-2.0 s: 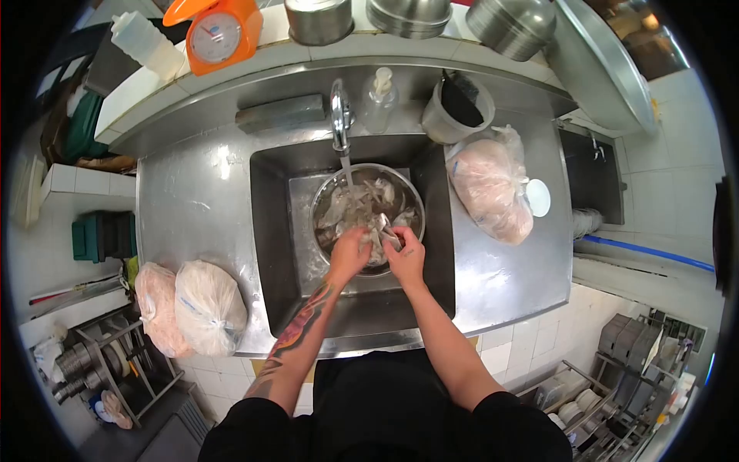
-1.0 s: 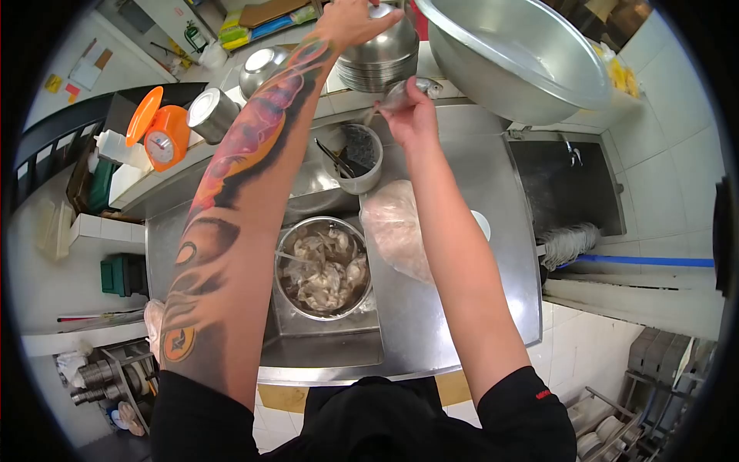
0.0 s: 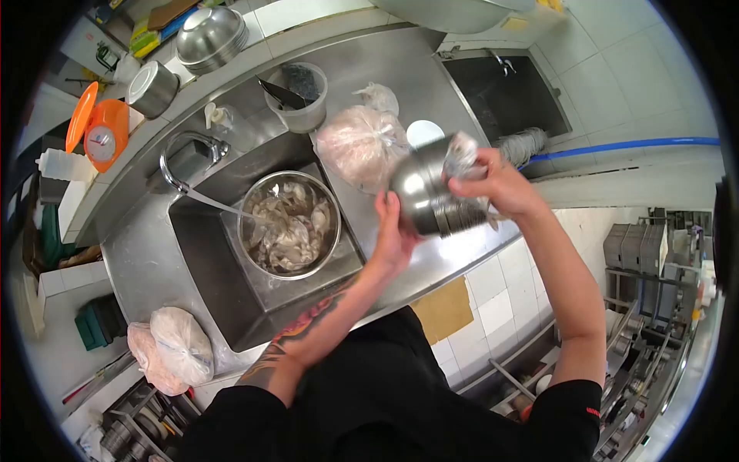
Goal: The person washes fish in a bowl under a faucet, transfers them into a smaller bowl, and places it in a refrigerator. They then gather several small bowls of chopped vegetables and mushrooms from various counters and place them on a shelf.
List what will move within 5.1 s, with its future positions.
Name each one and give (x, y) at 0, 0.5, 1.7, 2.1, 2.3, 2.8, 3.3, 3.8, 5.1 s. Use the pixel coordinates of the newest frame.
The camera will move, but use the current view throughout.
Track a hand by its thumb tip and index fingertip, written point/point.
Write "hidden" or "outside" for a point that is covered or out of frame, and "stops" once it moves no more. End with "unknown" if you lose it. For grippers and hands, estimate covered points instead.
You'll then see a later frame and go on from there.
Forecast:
stack of small steel bowls: (439, 187) (475, 224) stops
small steel bowl: hidden (494, 208) (495, 237) (317, 285) (285, 288) (253, 297) (241, 296) (165, 274) (160, 275)
small silver fish: (464, 159) (451, 227) (527, 236) (331, 293) (291, 293) (257, 301) (244, 296) (169, 267) (165, 266)
left hand: (386, 191)/(411, 183) (436, 228)/(442, 238) (471, 219)/(469, 212) (309, 294)/(311, 290) (280, 301)/(282, 302) (242, 311)/(245, 314) (235, 315)/(235, 311) (172, 294)/(175, 291) (266, 243)/(277, 241)
right hand: (453, 182)/(446, 165) (450, 243)/(450, 226) (523, 247)/(527, 224) (341, 300)/(332, 276) (299, 281)/(295, 259) (306, 221)/(306, 219) (272, 215)/(263, 201) (282, 233)/(279, 215) (296, 229)/(295, 216)

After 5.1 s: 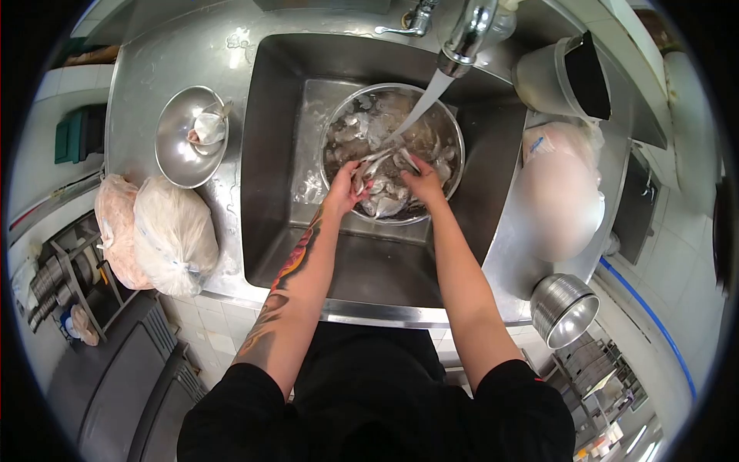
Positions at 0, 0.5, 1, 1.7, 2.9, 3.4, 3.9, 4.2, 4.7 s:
small silver fish: hidden hidden (393, 174) (368, 172) (190, 119) stops
left hand: (355, 159)/(369, 165) (381, 192)/(380, 162) (378, 191)/(371, 167) (361, 176)/(363, 168) (175, 137)/(162, 119) (202, 178)/(194, 154) (358, 157)/(349, 133) (364, 136)/(351, 129) (357, 128)/(353, 133)
right hand: (402, 168)/(408, 152) (392, 165)/(392, 165) (392, 173)/(392, 167) (403, 175)/(412, 163) (396, 181)/(398, 169) (429, 175)/(430, 166) (446, 162)/(446, 160) (444, 155)/(433, 158) (438, 142)/(414, 145)

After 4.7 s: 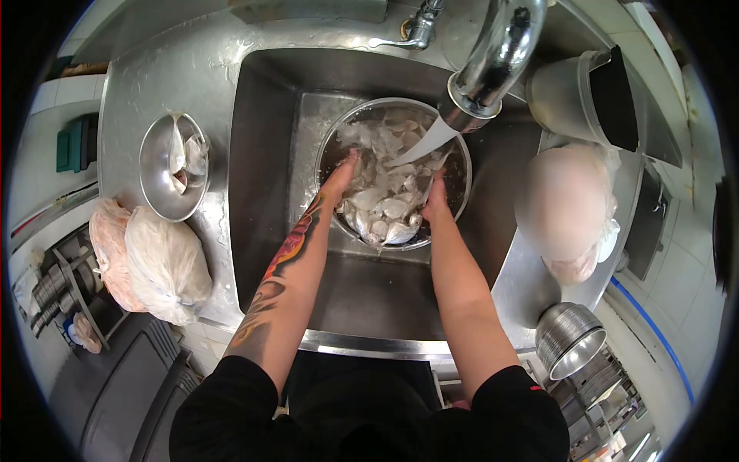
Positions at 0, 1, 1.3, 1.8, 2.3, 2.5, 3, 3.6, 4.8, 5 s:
left hand: (356, 147)/(353, 151) (362, 141)/(379, 151) (363, 147)/(376, 154) (352, 163)/(363, 162) (343, 162)/(346, 161) (342, 168)/(347, 164) (344, 180)/(345, 171) (345, 182)/(338, 166) (363, 193)/(362, 182) (357, 190)/(361, 180)
right hand: (443, 162)/(417, 164) (443, 162)/(418, 161) (444, 162)/(419, 159) (456, 180)/(440, 177) (448, 183)/(435, 181) (452, 181)/(444, 175) (443, 189)/(447, 176) (437, 193)/(439, 176) (420, 218)/(426, 201) (425, 222)/(431, 206)

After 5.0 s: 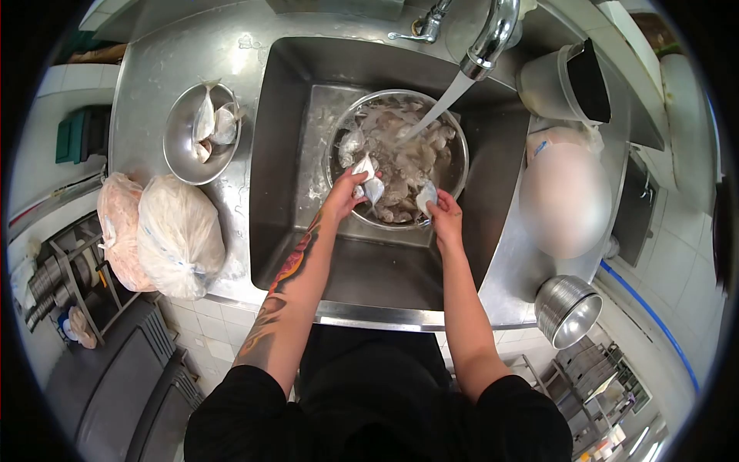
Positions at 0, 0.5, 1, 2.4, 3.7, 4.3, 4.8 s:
left hand: (365, 170)/(368, 162) (365, 172)/(366, 163) (358, 153)/(359, 154) (368, 143)/(383, 152) (347, 147)/(361, 151) (342, 154)/(365, 160) (332, 147)/(356, 154)
right hand: (428, 200)/(432, 187) (446, 199)/(453, 191) (442, 179)/(441, 178) (439, 166)/(411, 162) (447, 174)/(421, 164) (456, 177)/(430, 165) (470, 183)/(447, 168)

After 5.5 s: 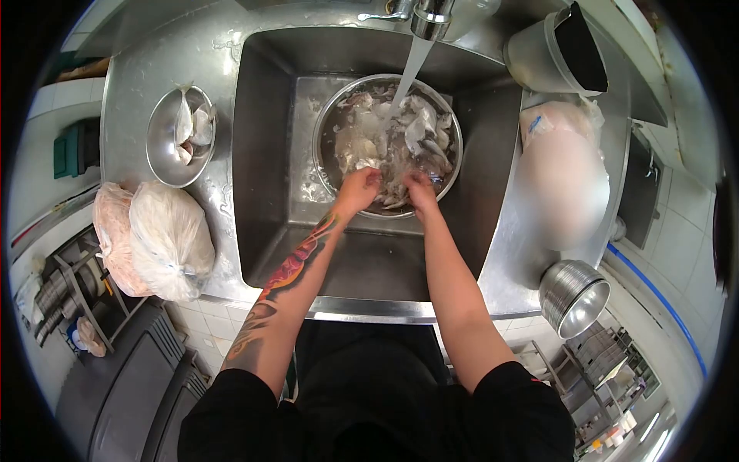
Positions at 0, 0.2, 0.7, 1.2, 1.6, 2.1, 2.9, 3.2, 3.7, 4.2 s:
left hand: (378, 179)/(377, 169) (384, 186)/(384, 173) (362, 172)/(368, 166) (369, 171)/(374, 159) (359, 162)/(372, 156) (384, 168)/(373, 143) (364, 164)/(361, 155) (359, 150)/(354, 136) (344, 96)/(349, 107) (357, 102)/(363, 103)
right hand: (403, 172)/(404, 169) (401, 174)/(398, 171) (414, 169)/(414, 163) (384, 167)/(398, 157) (400, 168)/(399, 161) (394, 175)/(397, 163) (399, 177)/(401, 169) (435, 152)/(440, 143) (434, 102)/(427, 107) (415, 101)/(399, 107)

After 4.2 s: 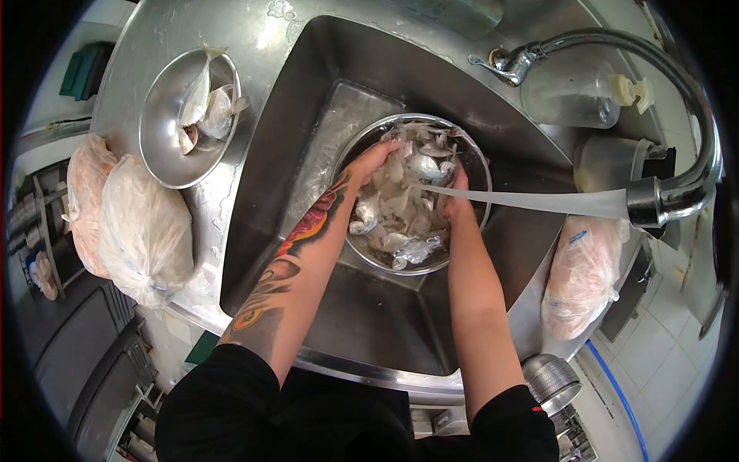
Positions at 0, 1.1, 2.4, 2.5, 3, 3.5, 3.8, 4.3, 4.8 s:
small silver fish: hidden hidden hidden hidden (386, 220) (405, 221) (409, 226) (393, 245) (228, 242)
small silver fish: hidden hidden (393, 197) (401, 202) (417, 208) (431, 211) (435, 220) (423, 235) (355, 240)
heap of small silver fish: (406, 194) (412, 222) (416, 215) (418, 213) (418, 207) stops
left hand: (401, 138)/(403, 139) (386, 164)/(399, 177) (375, 178)/(390, 184) (383, 181)/(395, 187) (380, 180)/(383, 174) (375, 185)/(389, 181) (371, 190)/(382, 183) (392, 235)/(395, 224) (214, 256)/(205, 233)
right hand: (456, 156)/(435, 154) (467, 206)/(449, 195) (415, 213)/(425, 204) (408, 208)/(413, 200) (409, 214)/(414, 204) (414, 221)/(428, 203) (417, 231)/(433, 209) (409, 247)/(423, 225) (347, 259)/(361, 226)

